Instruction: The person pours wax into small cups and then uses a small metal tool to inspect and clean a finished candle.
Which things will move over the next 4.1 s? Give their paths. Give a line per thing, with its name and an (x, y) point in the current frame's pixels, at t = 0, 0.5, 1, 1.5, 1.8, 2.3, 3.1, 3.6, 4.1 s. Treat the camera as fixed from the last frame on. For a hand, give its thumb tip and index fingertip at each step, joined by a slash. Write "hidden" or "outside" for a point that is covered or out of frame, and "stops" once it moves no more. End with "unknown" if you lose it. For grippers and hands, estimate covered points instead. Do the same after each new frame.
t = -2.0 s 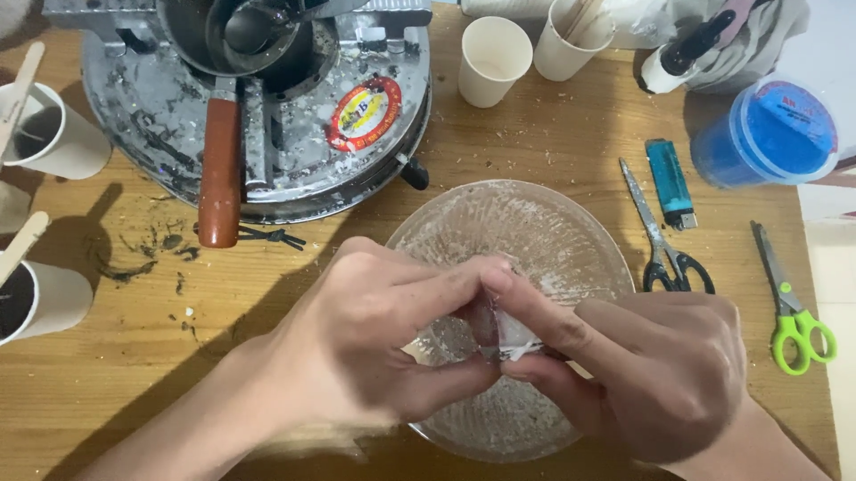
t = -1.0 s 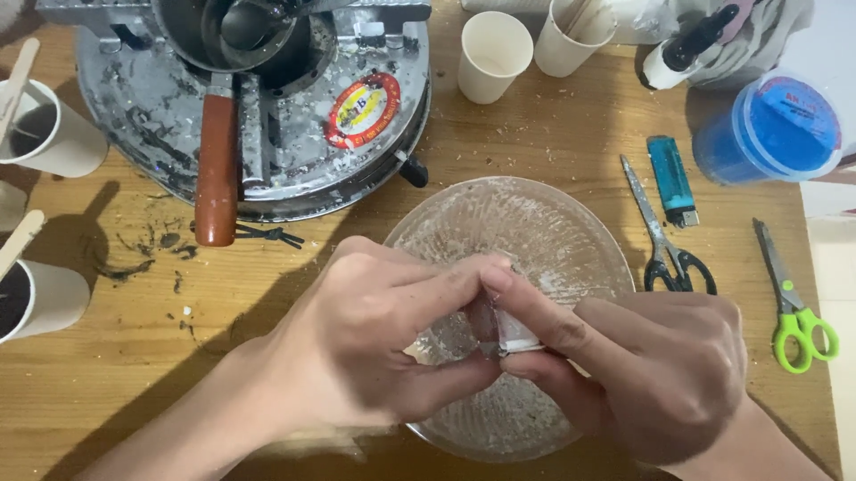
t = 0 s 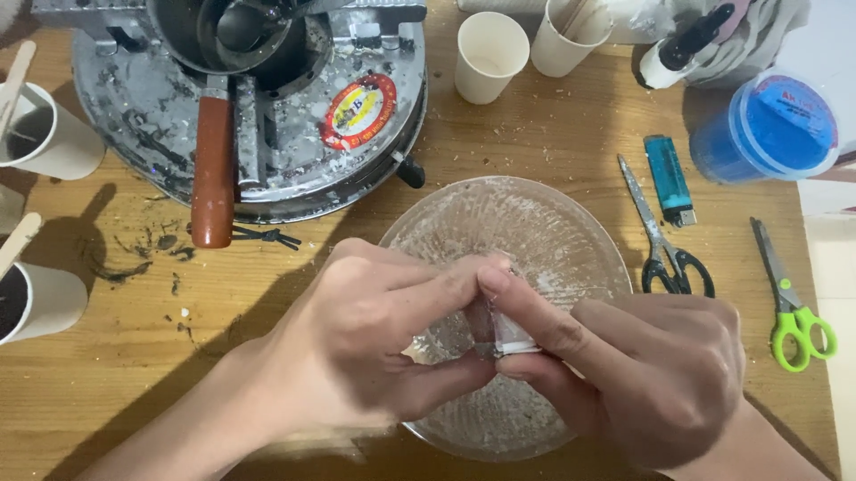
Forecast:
small white candle with wick: (510, 326) (515, 331) (515, 330) (507, 321) (506, 318) (506, 313) (511, 287) (515, 324) (506, 323)
slim black and metal utility knife: (548, 351) (567, 357) (562, 353) (545, 342) (540, 336) (535, 330) (598, 323) (579, 343) (553, 342)
left hand: (509, 344)/(500, 301) (522, 372)/(522, 292) (525, 369)/(484, 336) (522, 357)/(496, 313) (521, 346)/(482, 314) (524, 335)/(494, 301) (523, 336)/(516, 285) (524, 370)/(524, 318) (514, 364)/(509, 304)
right hand: (510, 354)/(503, 280) (525, 374)/(515, 283) (525, 357)/(504, 281) (527, 343)/(504, 279) (527, 335)/(502, 278) (526, 329)/(507, 277) (549, 342)/(537, 246) (528, 355)/(516, 278) (523, 343)/(504, 279)

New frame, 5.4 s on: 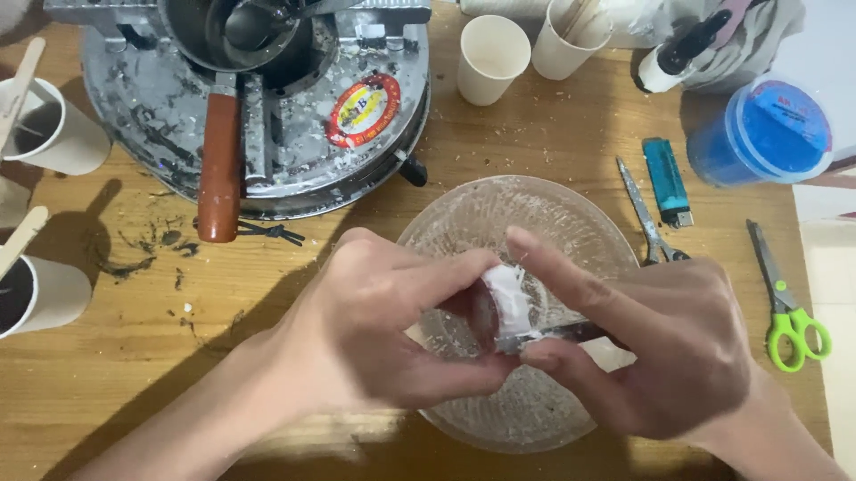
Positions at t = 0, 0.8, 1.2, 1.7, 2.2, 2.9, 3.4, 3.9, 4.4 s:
small white candle with wick: (507, 302) (506, 312) (501, 309) (505, 307) (510, 300) (513, 305) (513, 306) (500, 290) (506, 284)
slim black and metal utility knife: (586, 331) (553, 331) (533, 323) (532, 325) (572, 332) (571, 336) (621, 317) (647, 268) (555, 291)
left hand: (520, 358)/(509, 282) (519, 351)/(468, 326) (521, 344)/(500, 310) (527, 361)/(517, 316) (526, 360)/(499, 327) (497, 358)/(507, 274) (542, 334)/(525, 277) (462, 301)/(474, 269) (476, 287)/(505, 279)
right hand: (526, 356)/(530, 256) (524, 333)/(499, 269) (519, 325)/(496, 272) (520, 330)/(497, 280) (524, 352)/(516, 256) (509, 352)/(516, 245) (581, 304)/(569, 216) (611, 281)/(623, 247) (616, 269)/(617, 313)

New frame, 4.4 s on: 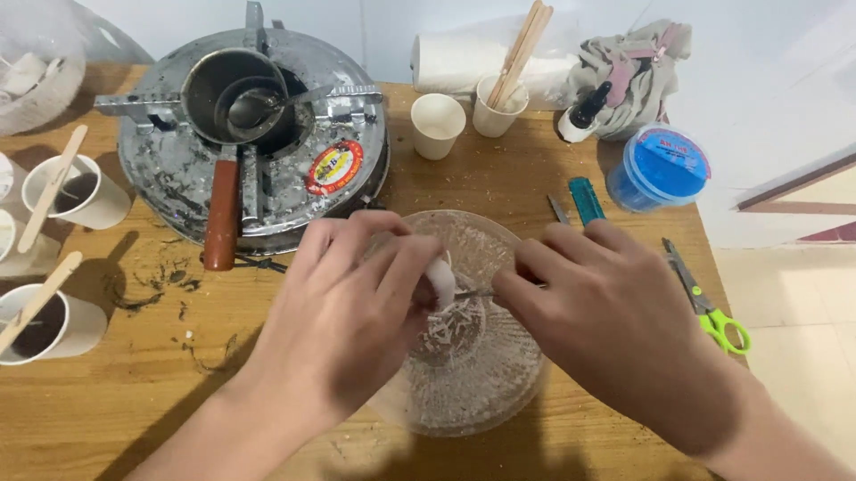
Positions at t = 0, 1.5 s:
slim black and metal utility knife: (487, 293) (521, 319)
left hand: (419, 287)/(435, 276) (460, 330)/(449, 258)
right hand: (531, 273)/(532, 305) (461, 290)/(477, 286)

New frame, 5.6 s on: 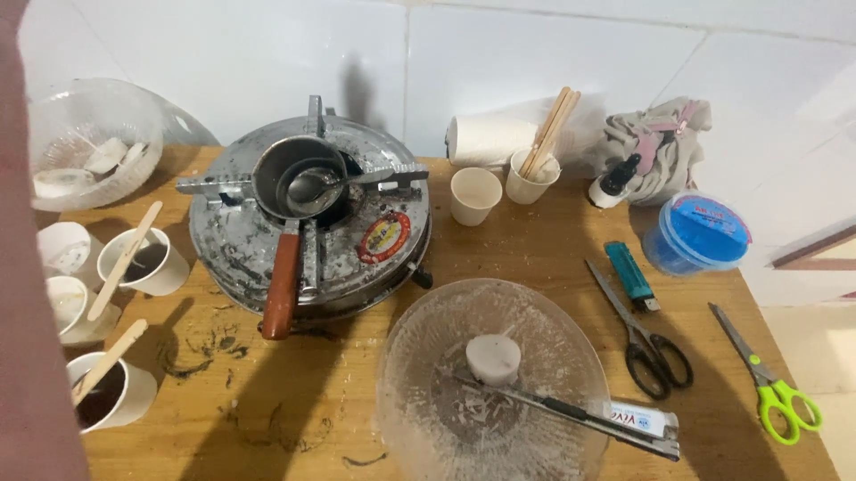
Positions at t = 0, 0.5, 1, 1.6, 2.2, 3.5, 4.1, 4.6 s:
small white candle with wick: (494, 358) (494, 358) (494, 358) (510, 352) (507, 369) (513, 356) (539, 364) (514, 352)
slim black and metal utility knife: (568, 412) (568, 412) (568, 412) (540, 381) (640, 368) (597, 333) (609, 338) (582, 281)

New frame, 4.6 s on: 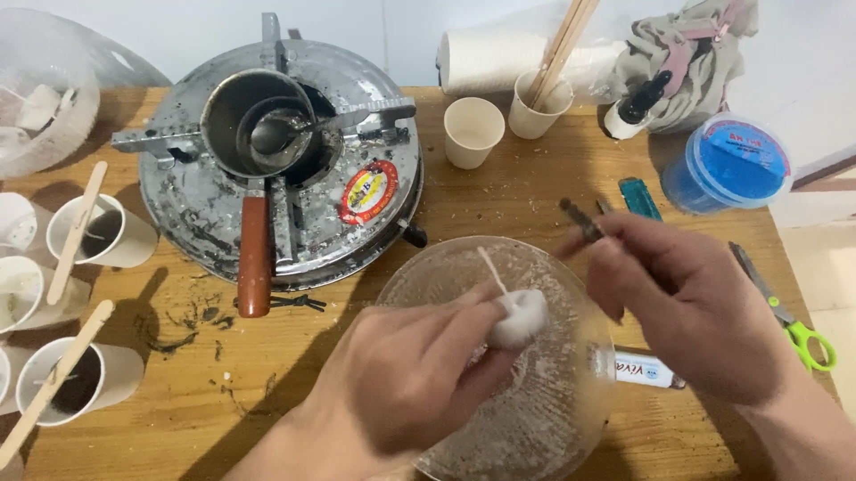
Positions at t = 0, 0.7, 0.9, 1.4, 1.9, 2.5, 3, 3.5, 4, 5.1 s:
small white candle with wick: (519, 318) (490, 282) (500, 288) (507, 295) (495, 283) (495, 281) (516, 270) (516, 273) (507, 265) (513, 307)
slim black and metal utility knife: (595, 238) (557, 288) (574, 298) (571, 309) (566, 322) (571, 326) (604, 316) (644, 327) (643, 324) (624, 344)
left hand: (507, 332)/(499, 304) (498, 323)/(476, 287) (504, 323)/(483, 303) (505, 339)/(480, 300) (493, 320)/(474, 284) (503, 332)/(475, 298) (508, 334)/(494, 250) (502, 332)/(497, 271) (496, 315)/(484, 239) (526, 365)/(497, 199)
right hand: (610, 236)/(560, 250) (544, 304)/(530, 247) (547, 305)/(537, 252) (562, 322)/(536, 245) (549, 330)/(541, 238) (536, 330)/(526, 243) (550, 307)/(536, 228) (557, 316)/(536, 231) (557, 308)/(533, 229) (546, 351)/(517, 250)

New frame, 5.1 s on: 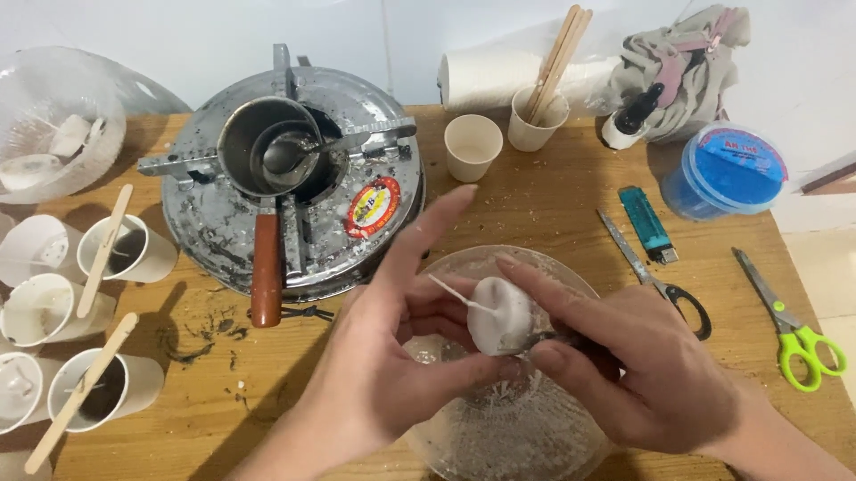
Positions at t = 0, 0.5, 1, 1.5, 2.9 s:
slim black and metal utility knife: (586, 347) (581, 356) (576, 354) (571, 353) (566, 343)
left hand: (517, 372)/(487, 214) (504, 363)/(504, 274) (503, 349)/(507, 267) (495, 342)/(504, 262) (513, 367)/(494, 274)

